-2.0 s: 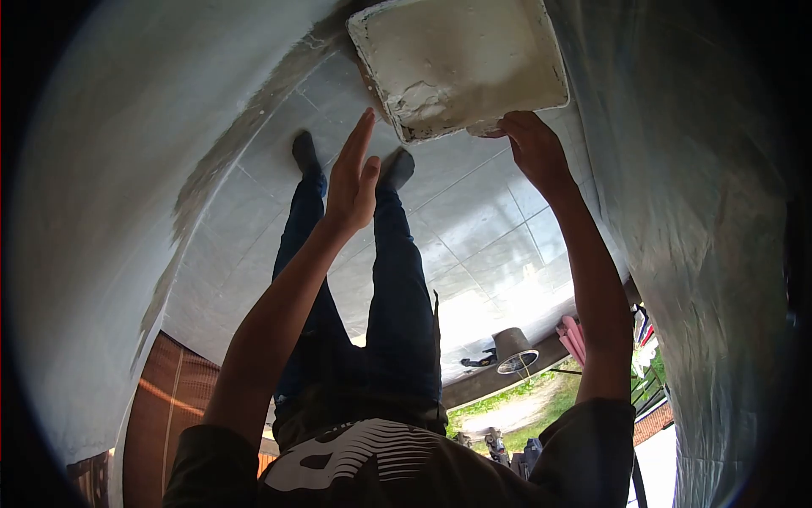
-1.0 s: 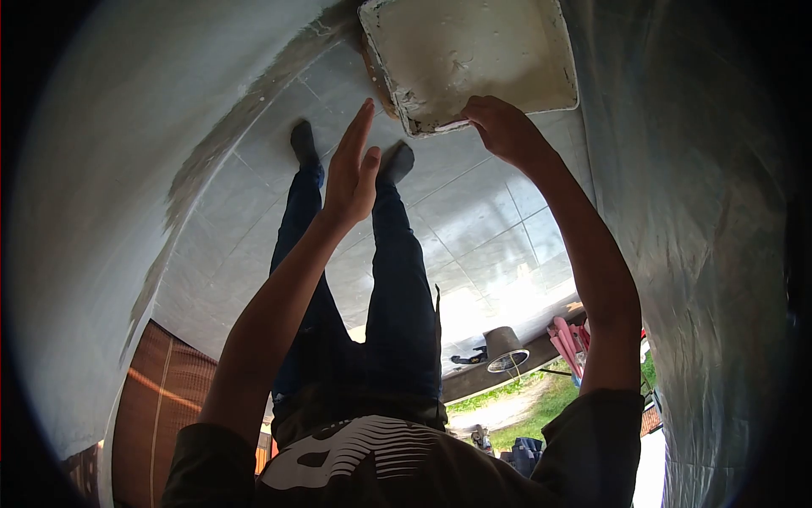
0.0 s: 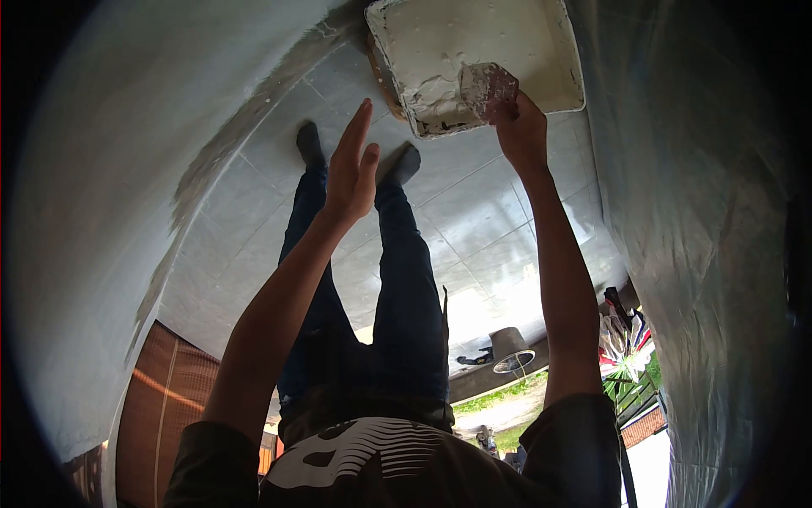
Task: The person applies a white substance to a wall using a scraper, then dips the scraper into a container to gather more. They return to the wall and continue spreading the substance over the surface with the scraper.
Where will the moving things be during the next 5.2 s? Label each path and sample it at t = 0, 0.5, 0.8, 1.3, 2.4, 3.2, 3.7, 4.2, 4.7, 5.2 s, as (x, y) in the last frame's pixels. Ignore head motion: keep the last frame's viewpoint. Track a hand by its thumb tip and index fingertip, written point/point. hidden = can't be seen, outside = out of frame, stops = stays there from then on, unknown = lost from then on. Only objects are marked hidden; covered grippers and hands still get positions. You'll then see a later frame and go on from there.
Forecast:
plaster-coated red scraper: (488, 91) (456, 103) (435, 103) (428, 81) (447, 79) (438, 82) (425, 73) (433, 83) (481, 78) (711, 231)
right hand: (493, 102)/(495, 97) (461, 112)/(465, 107) (445, 105)/(450, 96) (441, 88)/(445, 82) (453, 94)/(458, 90) (443, 92)/(447, 85) (436, 77)/(441, 66) (438, 84)/(437, 79) (489, 86)/(480, 72) (704, 265)/(723, 190)

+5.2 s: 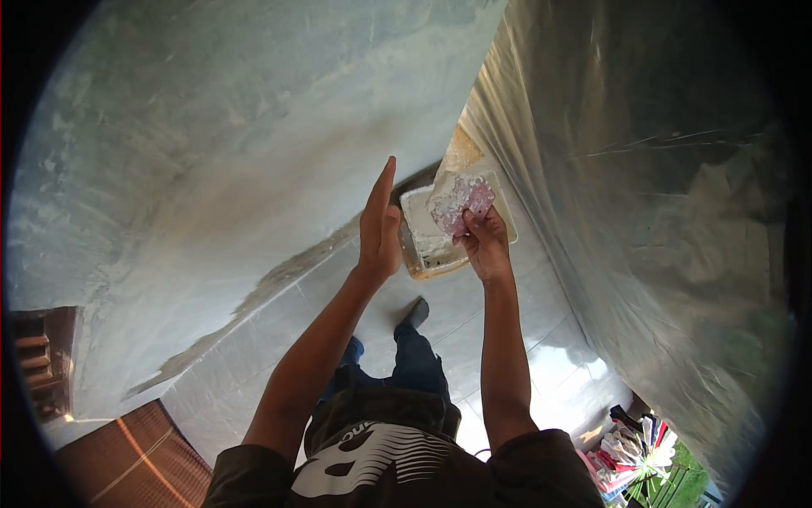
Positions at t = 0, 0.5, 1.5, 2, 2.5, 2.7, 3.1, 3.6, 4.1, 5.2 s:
plaster-coated red scraper: (463, 206) (311, 254) (59, 335) hidden hidden hidden hidden hidden hidden hidden
left hand: (391, 206)/(391, 162) (152, 367)/(116, 224) unknown
right hand: (466, 211)/(463, 199) (326, 276)/(322, 236) (87, 377)/(56, 319) unknown

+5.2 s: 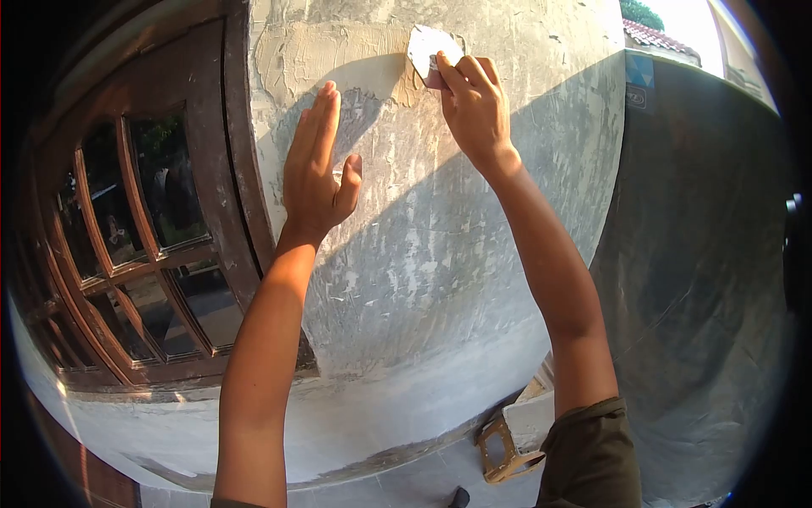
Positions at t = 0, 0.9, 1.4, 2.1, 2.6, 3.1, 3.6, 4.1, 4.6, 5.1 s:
plaster-coated red scraper: (434, 56) (449, 86) (442, 62) (443, 77) (416, 141) (420, 121) (436, 66) (428, 98) (411, 158) (433, 108)
right hand: (445, 82)/(436, 54) (458, 114)/(447, 87) (453, 94)/(444, 62) (450, 111)/(441, 80) (429, 173)/(414, 144) (431, 150)/(419, 123) (442, 89)/(437, 63) (436, 127)/(427, 98) (426, 186)/(414, 155) (435, 138)/(430, 108)

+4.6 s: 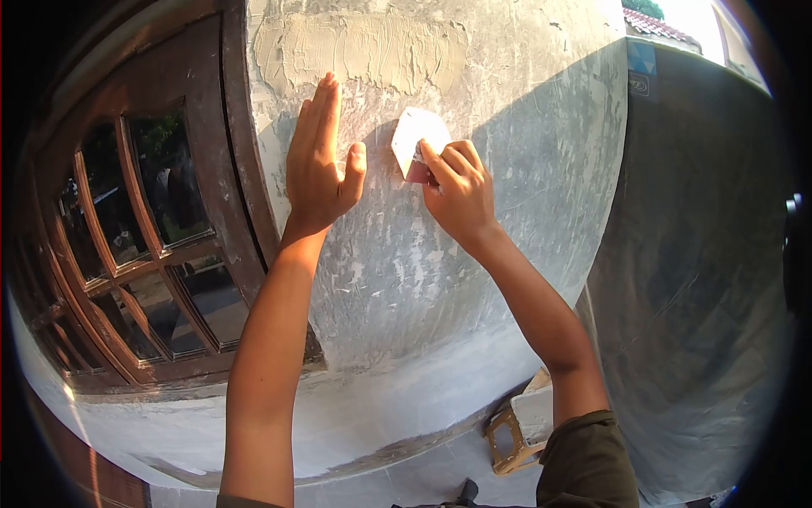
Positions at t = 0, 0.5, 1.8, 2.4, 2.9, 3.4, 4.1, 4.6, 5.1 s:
plaster-coated red scraper: (420, 144) (440, 94) (446, 66) (454, 46) (417, 111) (465, 40) (416, 135) (447, 75) (443, 68)
right hand: (435, 171)/(423, 140) (443, 124)/(438, 94) (447, 93)/(443, 65) (459, 72)/(454, 45) (428, 139)/(420, 114) (482, 57)/(473, 36) (444, 153)/(436, 127) (457, 104)/(450, 76) (446, 97)/(444, 70)

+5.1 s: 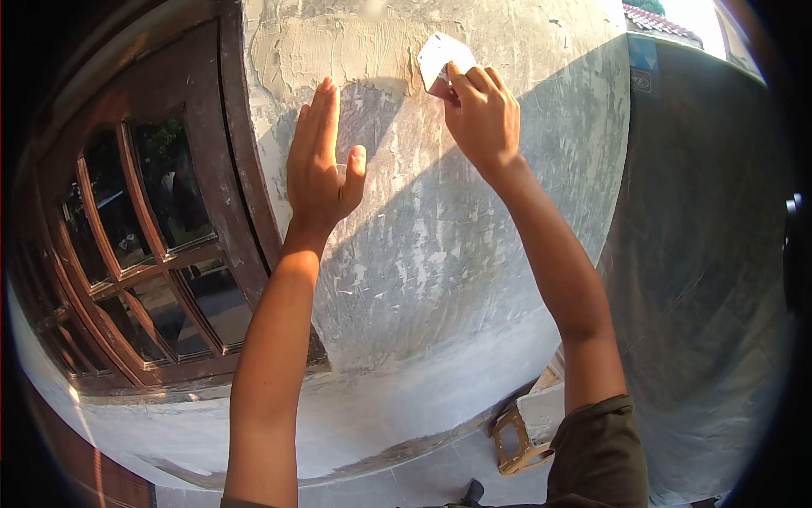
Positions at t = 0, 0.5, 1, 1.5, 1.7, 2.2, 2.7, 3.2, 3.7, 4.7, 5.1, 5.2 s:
plaster-coated red scraper: (445, 66) (424, 109) (417, 137) (421, 99) (408, 159) (502, 230) (584, 282) (617, 331) (582, 389) (549, 434) (549, 438) (557, 430)
right hand: (449, 96)/(447, 69) (434, 143)/(427, 113) (429, 160)/(421, 134) (428, 124)/(423, 97) (425, 185)/(417, 160) (500, 245)/(494, 233) (588, 291)/(581, 288) (619, 335)/(614, 334) (582, 395)/(580, 393) (549, 442)/(548, 439) (554, 441)/(552, 439) (558, 433)/(556, 433)

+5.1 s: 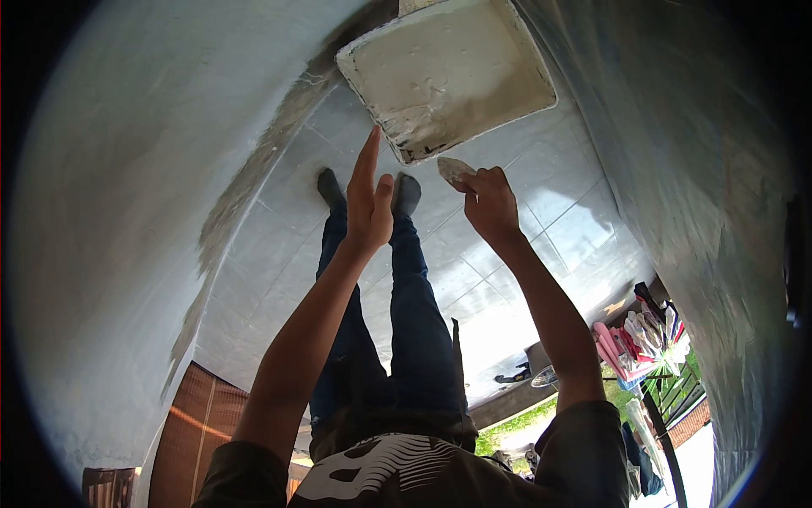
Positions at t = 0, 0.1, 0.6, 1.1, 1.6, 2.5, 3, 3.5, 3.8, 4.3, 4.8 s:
plaster-coated red scraper: (458, 174) (477, 155) (495, 170) (474, 140) (446, 139) (452, 102) (404, 103) (403, 108) (412, 110) (452, 92) (513, 183)
right hand: (469, 186)/(464, 179) (479, 169)/(475, 162) (500, 177)/(495, 172) (498, 138)/(486, 135) (466, 132)/(459, 135) (460, 109)/(463, 106) (412, 104)/(419, 103) (411, 105)/(415, 99) (417, 111)/(418, 110) (466, 103)/(457, 88) (583, 356)/(615, 65)

